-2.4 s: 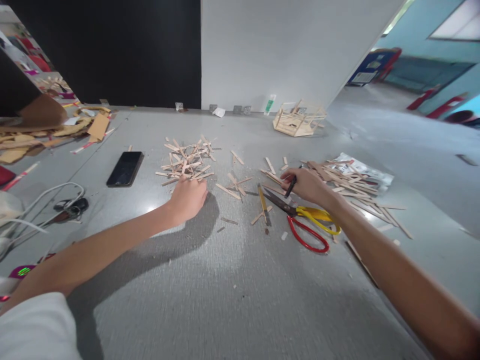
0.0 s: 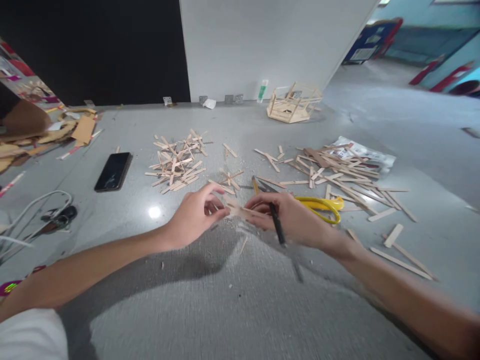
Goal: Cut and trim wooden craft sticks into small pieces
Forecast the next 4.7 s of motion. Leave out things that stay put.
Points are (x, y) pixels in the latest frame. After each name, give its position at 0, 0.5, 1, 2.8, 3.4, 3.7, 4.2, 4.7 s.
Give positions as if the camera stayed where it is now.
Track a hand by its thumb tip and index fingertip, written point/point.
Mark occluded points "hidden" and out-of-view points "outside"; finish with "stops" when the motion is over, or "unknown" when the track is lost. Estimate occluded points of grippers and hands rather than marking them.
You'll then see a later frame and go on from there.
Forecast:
black pen: (277, 224) (336, 180) (324, 179) (296, 223) (276, 230) (276, 237) stops
left hand: (230, 212)/(225, 201) (225, 208)/(226, 202) (222, 207)/(226, 200) (229, 264)/(234, 250) (231, 265)/(235, 251) (232, 267)/(235, 251) (233, 270)/(235, 251) (237, 273)/(234, 254)
right hand: (244, 221)/(246, 218) (326, 180)/(321, 181) (318, 167)/(319, 175) (270, 210)/(270, 207) (232, 232)/(251, 245) (233, 233)/(250, 246) stops

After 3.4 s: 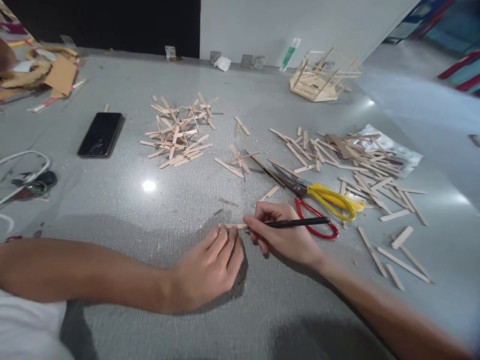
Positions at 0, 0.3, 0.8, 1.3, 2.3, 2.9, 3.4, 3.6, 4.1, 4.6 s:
black pen: (293, 223) (290, 229) (288, 233) (288, 231) (288, 231) (288, 230) stops
left hand: (234, 253)/(239, 238) (235, 255)/(239, 238) (235, 258)/(239, 238) (239, 261)/(238, 241) stops

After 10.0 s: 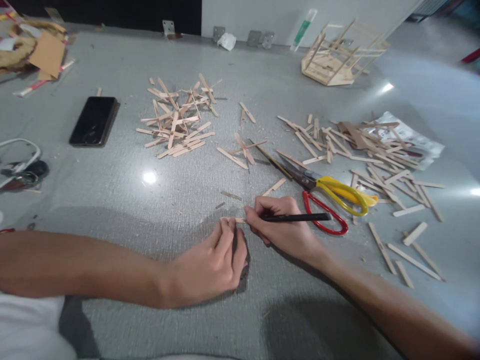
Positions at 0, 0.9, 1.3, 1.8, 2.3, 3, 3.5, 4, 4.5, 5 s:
black pen: (291, 218) (291, 220) (288, 218) (289, 221) (288, 220) (287, 221) (287, 222) (317, 212) (309, 218) (284, 225)
left hand: (241, 257)/(241, 230) (242, 259)/(242, 230) (241, 258)/(243, 230) (241, 259)/(242, 230) (242, 259)/(242, 230) (242, 257)/(242, 228) (240, 257)/(242, 229) (240, 256)/(241, 229) (240, 256)/(239, 230) (227, 243)/(239, 229)
right hand: (243, 208)/(265, 227) (240, 210)/(256, 227) (238, 209)/(257, 227) (242, 210)/(262, 231) (239, 209)/(257, 228) (239, 210)/(261, 231) (243, 210)/(265, 228) (255, 195)/(274, 213) (270, 191)/(272, 197) (277, 200)/(258, 190)

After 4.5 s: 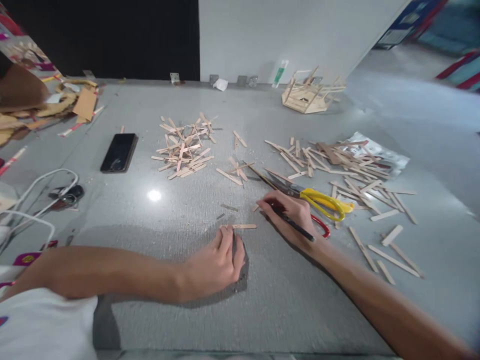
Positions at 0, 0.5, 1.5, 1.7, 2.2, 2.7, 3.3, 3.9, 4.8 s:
black pen: (293, 224) (275, 231) (264, 218) stops
red and yellow handled scissors: (297, 193) (297, 193) (297, 193) (297, 193) (297, 196) (297, 194) (308, 185) (319, 196) (316, 191)
slim metal craft knife: (262, 176) (262, 176) (262, 176) (262, 176) (262, 176) (262, 176) (262, 176) (305, 183) (273, 188)
flat wooden craft stick: (241, 226) (240, 229) (238, 214) (231, 227) (240, 227) (243, 226) stops
left hand: (241, 261)/(239, 238) (229, 249)/(239, 237) (207, 228)/(222, 224) (207, 223)/(221, 223) (214, 228)/(233, 220) (216, 228)/(235, 217) (221, 250)/(245, 231) (244, 255)/(247, 234) (242, 253)/(246, 232)
right hand: (262, 204)/(264, 209) (269, 211)/(253, 204) (275, 202)/(259, 185) (279, 191)/(273, 181) (301, 196)/(304, 207) (302, 199)/(305, 196) (307, 182)/(300, 178) (325, 169)/(323, 169) (326, 184)/(314, 178)

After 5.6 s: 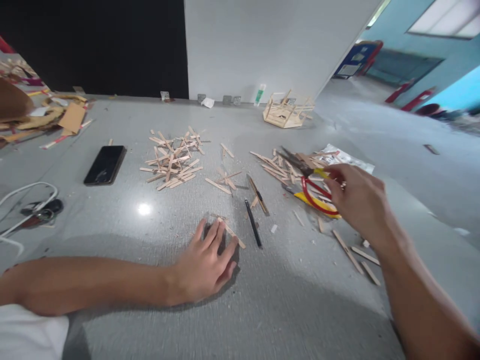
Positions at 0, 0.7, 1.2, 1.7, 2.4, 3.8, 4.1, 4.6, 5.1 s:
large yellow utility knife: (309, 200) (309, 203) (263, 240) (307, 208) (283, 234) hidden (279, 243) (284, 251) (283, 241)
left hand: (233, 264)/(235, 240) (234, 263)/(235, 238) (234, 262)/(236, 238) (233, 262)/(236, 238) (231, 261)/(239, 237) (231, 260)/(232, 236) (232, 260)/(232, 234) (227, 256)/(231, 234) (230, 261)/(231, 236)
right hand: (326, 182)/(319, 175) (307, 202)/(310, 206) (261, 209)/(257, 207) (273, 194)/(265, 199) (234, 226)/(242, 233) unknown

